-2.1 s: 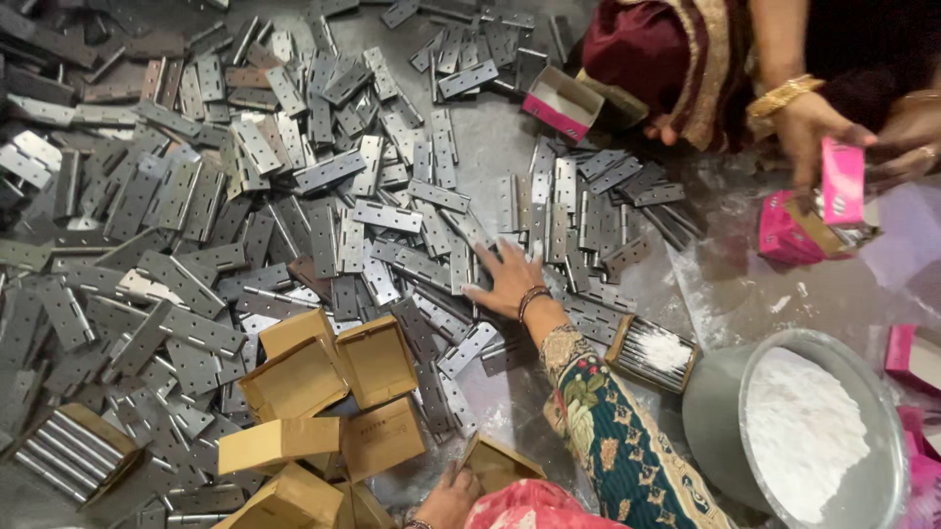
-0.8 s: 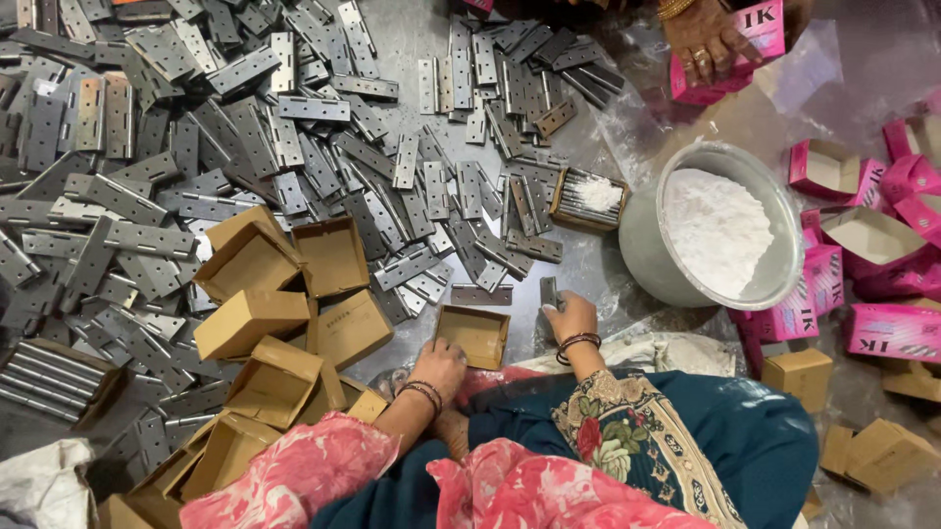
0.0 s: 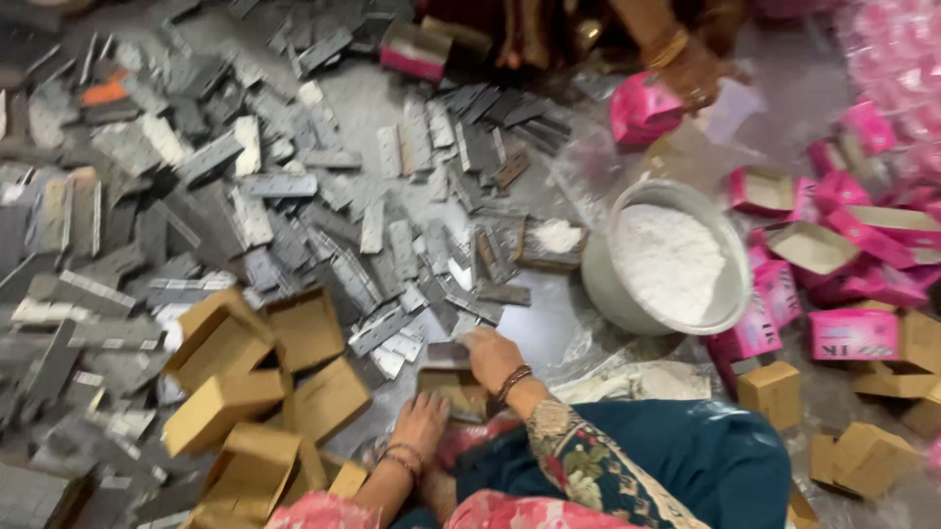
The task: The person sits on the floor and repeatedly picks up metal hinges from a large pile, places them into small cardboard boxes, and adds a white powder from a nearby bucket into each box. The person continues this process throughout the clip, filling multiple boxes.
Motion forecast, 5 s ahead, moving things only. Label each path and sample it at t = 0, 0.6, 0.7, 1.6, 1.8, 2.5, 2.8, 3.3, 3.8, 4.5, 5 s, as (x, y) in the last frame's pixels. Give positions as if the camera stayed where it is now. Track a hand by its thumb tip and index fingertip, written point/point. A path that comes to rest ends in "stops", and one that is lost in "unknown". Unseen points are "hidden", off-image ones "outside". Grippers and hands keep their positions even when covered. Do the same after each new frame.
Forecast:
small brown cardboard box: (453, 392) (454, 384) (454, 381) (465, 375) (461, 377) (451, 369) (449, 371) (455, 369) (462, 384) (457, 378) (466, 380)
metal hinge: (495, 370) (471, 402) (467, 407) (473, 403) (471, 403) hidden hidden hidden hidden hidden hidden
metal hinge: (475, 309) (500, 309) (477, 331) hidden hidden hidden hidden hidden hidden hidden hidden
brownish metal hinge: (447, 353) (447, 353) (447, 353) (449, 332) (456, 335) (466, 386) (466, 386) hidden hidden hidden hidden
metal hinge: hidden hidden (507, 302) (507, 302) (507, 302) (507, 302) (507, 302) (507, 302) (501, 303) (453, 366) hidden
left hand: (439, 420)/(445, 400) (446, 407)/(442, 403) (441, 409)/(439, 403) (446, 406)/(448, 391) (446, 408)/(450, 386) (452, 416)/(473, 391) (453, 411)/(469, 386) (447, 409)/(449, 393) (445, 406)/(448, 383) stops
right hand: (472, 356)/(461, 346) (492, 331)/(494, 321) (481, 345)/(484, 331) (466, 344)/(463, 324) (485, 348)/(476, 329) (526, 335)/(528, 320) (524, 336)/(523, 325) (465, 383)/(464, 383) (506, 322)/(509, 302) (477, 381)/(475, 380) (519, 305)/(517, 277)

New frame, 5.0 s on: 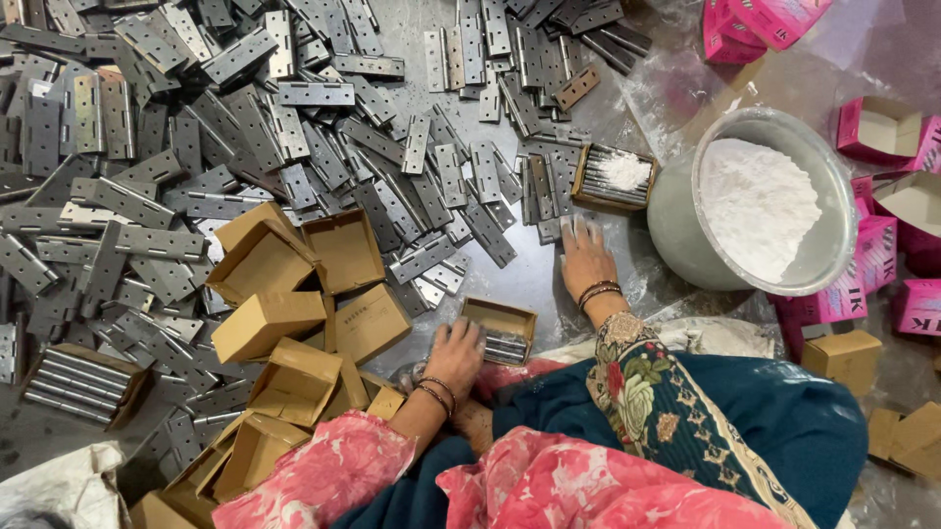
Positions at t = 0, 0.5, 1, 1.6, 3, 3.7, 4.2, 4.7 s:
metal hinge: (557, 229) (550, 287) hidden hidden hidden hidden hidden hidden
metal hinge: hidden hidden hidden hidden (552, 300) (550, 295) (484, 318) (484, 315)
left hand: (475, 354)/(477, 331) (473, 352)/(477, 327) (476, 355)/(485, 324) (467, 359)/(476, 324) (475, 358)/(483, 323) (481, 364)/(498, 324) (476, 362)/(483, 327) (479, 371)/(482, 326)
right hand: (563, 258)/(565, 227) (547, 297)/(560, 290) (505, 339)/(503, 335) (560, 287)/(560, 279) (572, 307)/(575, 281) (566, 287)/(561, 286) (504, 337)/(500, 321) (511, 333)/(499, 318)

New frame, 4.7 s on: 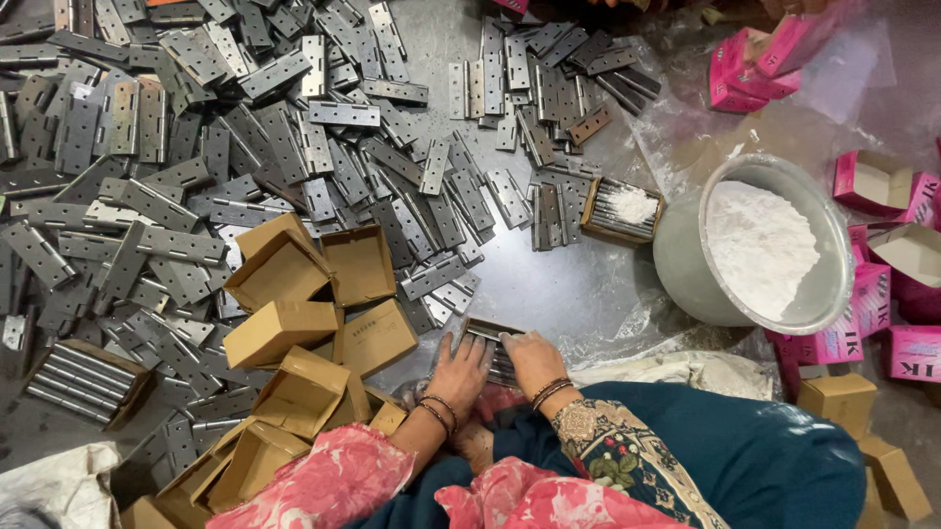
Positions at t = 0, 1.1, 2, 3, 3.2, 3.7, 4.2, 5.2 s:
metal hinge: (432, 278) (431, 279) (490, 335) hidden hidden hidden hidden hidden
metal hinge: hidden hidden (443, 290) (542, 299) (496, 334) (491, 335) hidden hidden
metal hinge: hidden hidden hidden hidden hidden (543, 222) (526, 245) (543, 293)
right hand: (516, 352)/(505, 336) (460, 295)/(468, 274) (518, 352)/(513, 346) (545, 315)/(553, 305) (523, 348)/(523, 336) (511, 345)/(515, 328) (521, 272)/(538, 243) (554, 317)/(557, 274)

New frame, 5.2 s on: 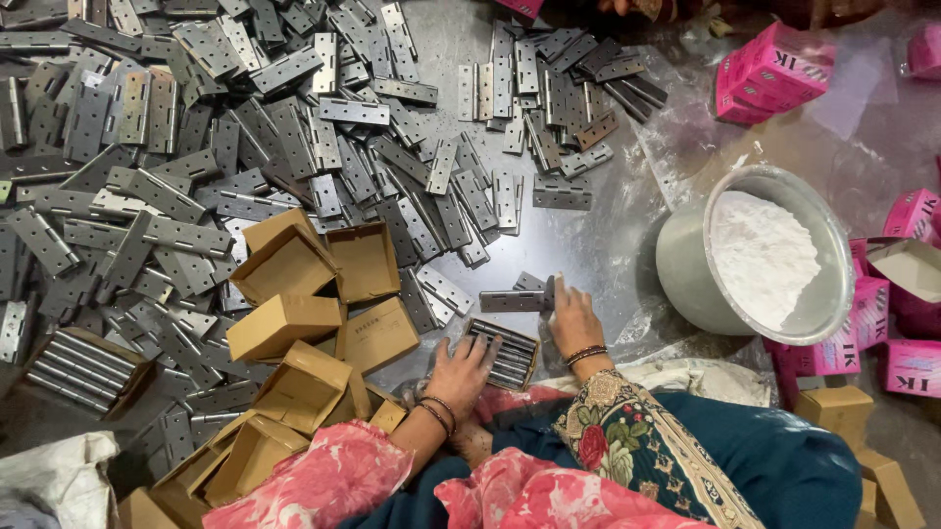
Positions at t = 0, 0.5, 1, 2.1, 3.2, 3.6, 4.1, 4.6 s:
small brown cardboard box: (501, 353) (501, 351) (504, 355) (501, 354) (503, 348) (460, 361) (500, 320) (632, 138)
cardboard box full of hinges: hidden (139, 394) (139, 394) (139, 394) (139, 394) (139, 394) (135, 384) (145, 306)
metal hinge: (547, 292) (563, 292) (521, 350) hidden hidden hidden hidden hidden
left hand: (482, 372)/(497, 334) (482, 371)/(492, 338) (483, 373)/(489, 337) (479, 375)/(497, 341) (475, 354)/(487, 306) (136, 331)/(53, 313) (158, 380)/(65, 391) (211, 329)/(116, 272)
right hand: (557, 316)/(562, 274) (578, 309)/(580, 297) (560, 373)/(555, 353) (684, 260)/(690, 246) (525, 336)/(525, 322) (483, 384)/(464, 329) (528, 361)/(497, 309) (718, 226)/(722, 199)

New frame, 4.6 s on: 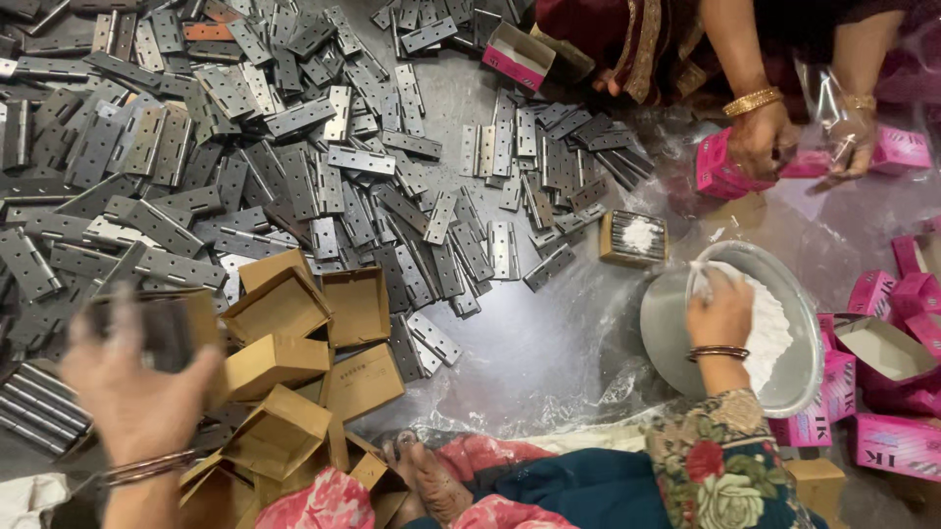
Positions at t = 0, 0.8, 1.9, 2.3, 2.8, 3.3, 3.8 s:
cardboard box full of hinges: (154, 335) (488, 400) (496, 377) (600, 264) (657, 206) stops
cardboard box full of hinges: (41, 408) (41, 408) (45, 390) (56, 328) (495, 388) stops
left hand: (213, 362)/(131, 299) (487, 425)/(510, 368) (82, 378)/(49, 401) (92, 341)/(45, 342) (487, 434)/(510, 352) (485, 415)/(498, 352) (423, 372)/(430, 329)
right hand: (699, 296)/(703, 271) (705, 334)/(709, 321) (493, 410)/(470, 353) (593, 284)/(606, 239) (701, 352)/(705, 333) (704, 336)/(704, 327) (504, 394)/(503, 373)

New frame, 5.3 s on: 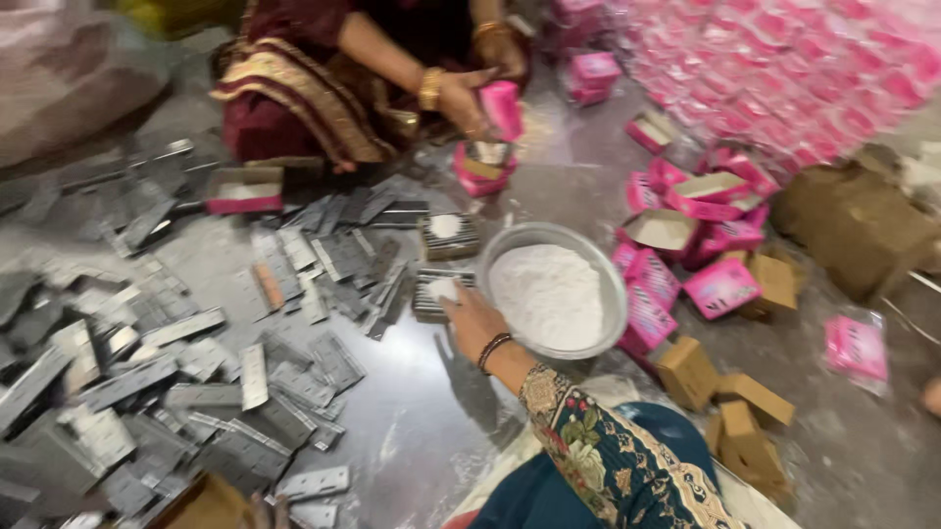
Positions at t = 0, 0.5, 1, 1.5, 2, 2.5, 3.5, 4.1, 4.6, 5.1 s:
small brown cardboard box: (685, 373) (693, 345) (712, 343) (436, 449) (449, 458) (426, 485) (422, 496) stops
metal hinge: hidden hidden hidden hidden hidden hidden (463, 390) (472, 381) (438, 513) (449, 507)
right hand: (454, 321)/(439, 296) (668, 333)/(680, 314) (678, 358)/(689, 353) (427, 499)/(439, 478) (358, 305)/(355, 268) (358, 287)/(360, 237) (450, 394)/(452, 371) (470, 394)/(480, 369) (441, 507)/(440, 499) (481, 428)/(489, 387)

